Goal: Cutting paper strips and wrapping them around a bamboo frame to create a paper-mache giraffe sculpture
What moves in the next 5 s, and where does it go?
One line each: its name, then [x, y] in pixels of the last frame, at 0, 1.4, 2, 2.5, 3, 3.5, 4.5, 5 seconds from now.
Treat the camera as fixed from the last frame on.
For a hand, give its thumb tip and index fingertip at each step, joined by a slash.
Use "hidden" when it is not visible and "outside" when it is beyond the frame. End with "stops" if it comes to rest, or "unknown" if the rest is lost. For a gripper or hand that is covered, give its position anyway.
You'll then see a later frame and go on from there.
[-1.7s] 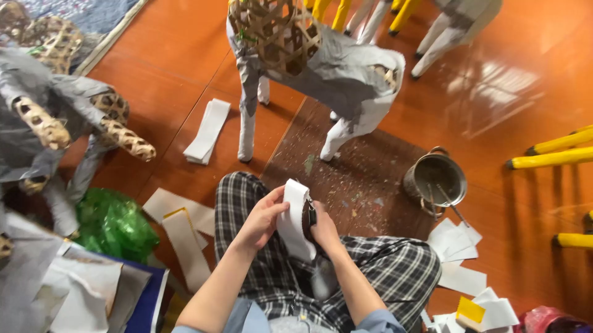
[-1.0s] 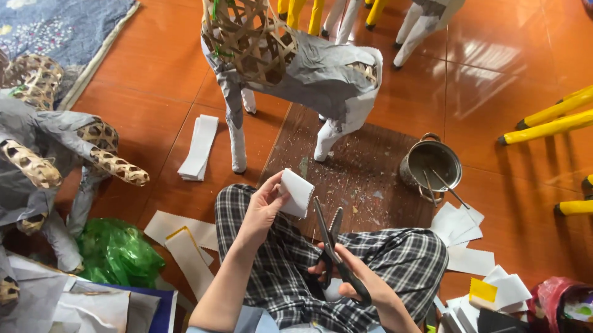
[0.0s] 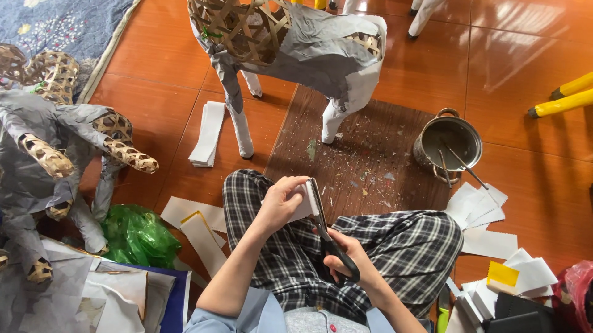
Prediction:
black-handled pinking shears: [325, 236] [322, 271] [334, 246] [334, 238] [335, 231] [394, 173] [399, 176] [399, 176]
stack of white paper strips: [303, 202] [300, 223] [289, 219] [309, 203] [313, 207] [306, 201] [362, 181] [361, 174]
thin glue stick: [444, 167] [444, 167] [444, 167] [444, 167] [444, 167] [444, 167] [443, 158] [422, 162]
left hand: [299, 195]/[310, 180] [308, 196]/[310, 204] [298, 187]/[306, 201] [314, 202]/[310, 210] [322, 202]/[319, 217] [325, 178]/[323, 184] [338, 193]/[334, 188] [333, 188]/[333, 191]
right hand: [322, 259]/[314, 230] [311, 291]/[305, 251] [335, 278]/[322, 245] [338, 263]/[322, 240] [343, 246]/[328, 229] [391, 181]/[404, 170] [449, 173]/[452, 158] [414, 181]/[421, 173]

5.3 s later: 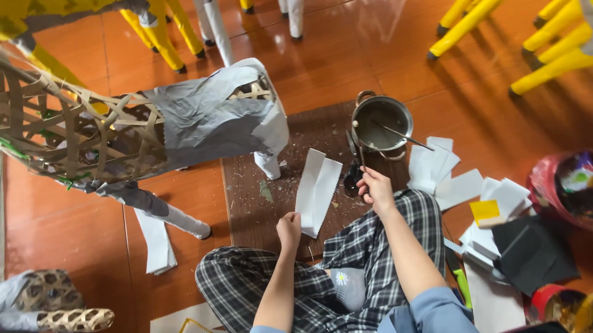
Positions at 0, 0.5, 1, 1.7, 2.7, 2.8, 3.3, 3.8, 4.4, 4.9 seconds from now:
white paper strip: [309, 188] [306, 186] [306, 188] [308, 191] [307, 189] [306, 189] [304, 186] [301, 181] [199, 236] [175, 194]
thin glue stick: [359, 150] [349, 147] [304, 166] [314, 168] [321, 191] [314, 173] [311, 167] [377, 138] [380, 158] [380, 158]
left hand: [298, 216]/[300, 217] [307, 211]/[307, 214] [309, 209]/[310, 212] [308, 213]/[309, 214] [310, 214]/[311, 214] [309, 217]/[310, 216] [299, 230]/[306, 215] [305, 214]/[303, 211] [167, 273]/[170, 267] [157, 254]/[156, 251]
right hand: [364, 174]/[362, 167] [359, 169]/[351, 167] [325, 185]/[315, 174] [333, 193]/[323, 179] [345, 221]/[336, 200] [330, 199]/[324, 183] [329, 193]/[322, 179] [382, 158]/[380, 153] [197, 271]/[182, 258] [188, 196]/[186, 198]

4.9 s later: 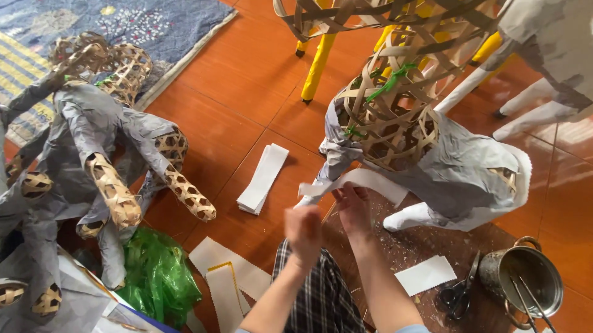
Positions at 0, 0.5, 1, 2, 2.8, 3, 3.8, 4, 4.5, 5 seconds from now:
white paper strip: [357, 179] [325, 185] [324, 181] [309, 172] [343, 173] [337, 172] [336, 167] [335, 171] [332, 177] hidden
left hand: [318, 212]/[319, 210] [339, 190]/[317, 166] [335, 184]/[323, 170] [302, 185]/[296, 180] [348, 182]/[330, 162] [348, 180]/[329, 169] [339, 181]/[333, 175] [341, 184]/[331, 155] [347, 184]/[354, 168] [359, 169]/[347, 150]
right hand: [346, 184]/[347, 185] [342, 168]/[340, 165] [337, 171]/[334, 165] [320, 183]/[325, 167] [347, 179]/[344, 185] [344, 173]/[345, 182] [324, 156]/[326, 167] [318, 162]/[322, 160] [308, 181]/[316, 167] [317, 193]/[345, 167]

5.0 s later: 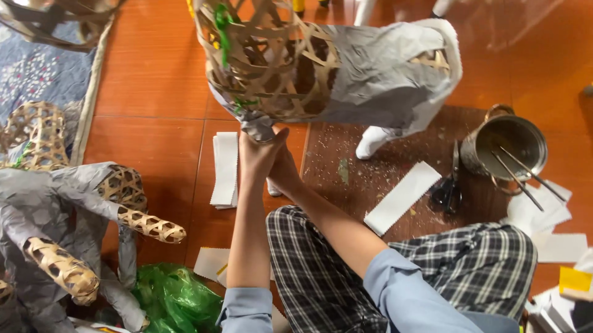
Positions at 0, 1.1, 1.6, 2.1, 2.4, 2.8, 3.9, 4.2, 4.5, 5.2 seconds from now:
white paper strip: hidden [272, 143] [264, 150] [261, 154] [262, 158] [256, 159] hidden hidden hidden hidden
thin glue stick: [518, 181] [518, 181] [518, 181] [518, 181] [518, 181] [518, 181] [518, 181] [518, 181] [518, 181] [487, 164]
left hand: [291, 132]/[271, 118] [297, 174]/[282, 168] [281, 180]/[268, 170] [280, 188]/[255, 173] [282, 192]/[265, 191] [352, 181]/[336, 152] [340, 165]/[347, 159] [356, 168]/[355, 166] [361, 194]/[353, 193] [373, 213]/[370, 211]
right hand: [264, 174]/[281, 134] [352, 150]/[366, 143] [351, 157]/[364, 147] [353, 172]/[371, 152] [370, 167]/[371, 147] [375, 131]/[377, 111] [389, 165]/[393, 151] [412, 161]/[400, 160] [392, 187]/[396, 163] [481, 200]/[487, 188]

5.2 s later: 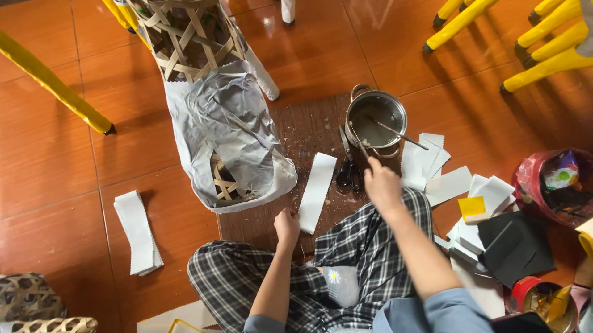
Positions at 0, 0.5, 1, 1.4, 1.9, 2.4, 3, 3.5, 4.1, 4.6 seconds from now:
stack of white paper strips: [316, 192] [309, 184] [309, 184] [311, 184] [307, 185] [308, 189] [307, 189] [307, 184] stops
thin glue stick: [359, 142] [353, 142] [313, 168] [324, 225] [325, 187] [320, 171] [337, 150] [394, 145] stops
left hand: [297, 215]/[294, 214] [302, 211]/[295, 207] [308, 210]/[304, 208] [306, 210]/[309, 211] [306, 212]/[308, 212] [304, 217]/[306, 217] [305, 215]/[307, 215] [307, 213]/[308, 215] [310, 210]/[310, 216] [306, 221]/[310, 219]
right hand: [363, 176]/[364, 163] [357, 168]/[350, 165] [334, 192]/[324, 178] [346, 254]/[338, 242] [338, 217]/[334, 199] [332, 196]/[328, 185] [346, 186]/[342, 176] [332, 229]/[310, 221] [316, 221]/[319, 223] [317, 218]/[324, 218]

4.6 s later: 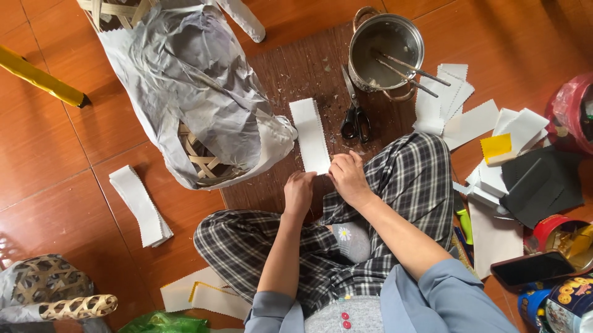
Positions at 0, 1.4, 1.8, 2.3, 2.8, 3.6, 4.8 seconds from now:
stack of white paper strips: [310, 137] [312, 181] stops
white paper strip: hidden [309, 137] [308, 150] [243, 203] [230, 178] stops
left hand: [312, 177]/[316, 174] [317, 171]/[314, 169] [300, 186]/[302, 184] [169, 245]/[171, 239] [148, 200]/[160, 192] [145, 174]/[173, 175] [158, 161]/[165, 151]
right hand: [324, 173]/[332, 173] [335, 187]/[331, 190] [317, 178]/[315, 150] [297, 178]/[302, 176] [288, 142]/[284, 145] [274, 131]/[273, 135] [255, 131]/[257, 94]

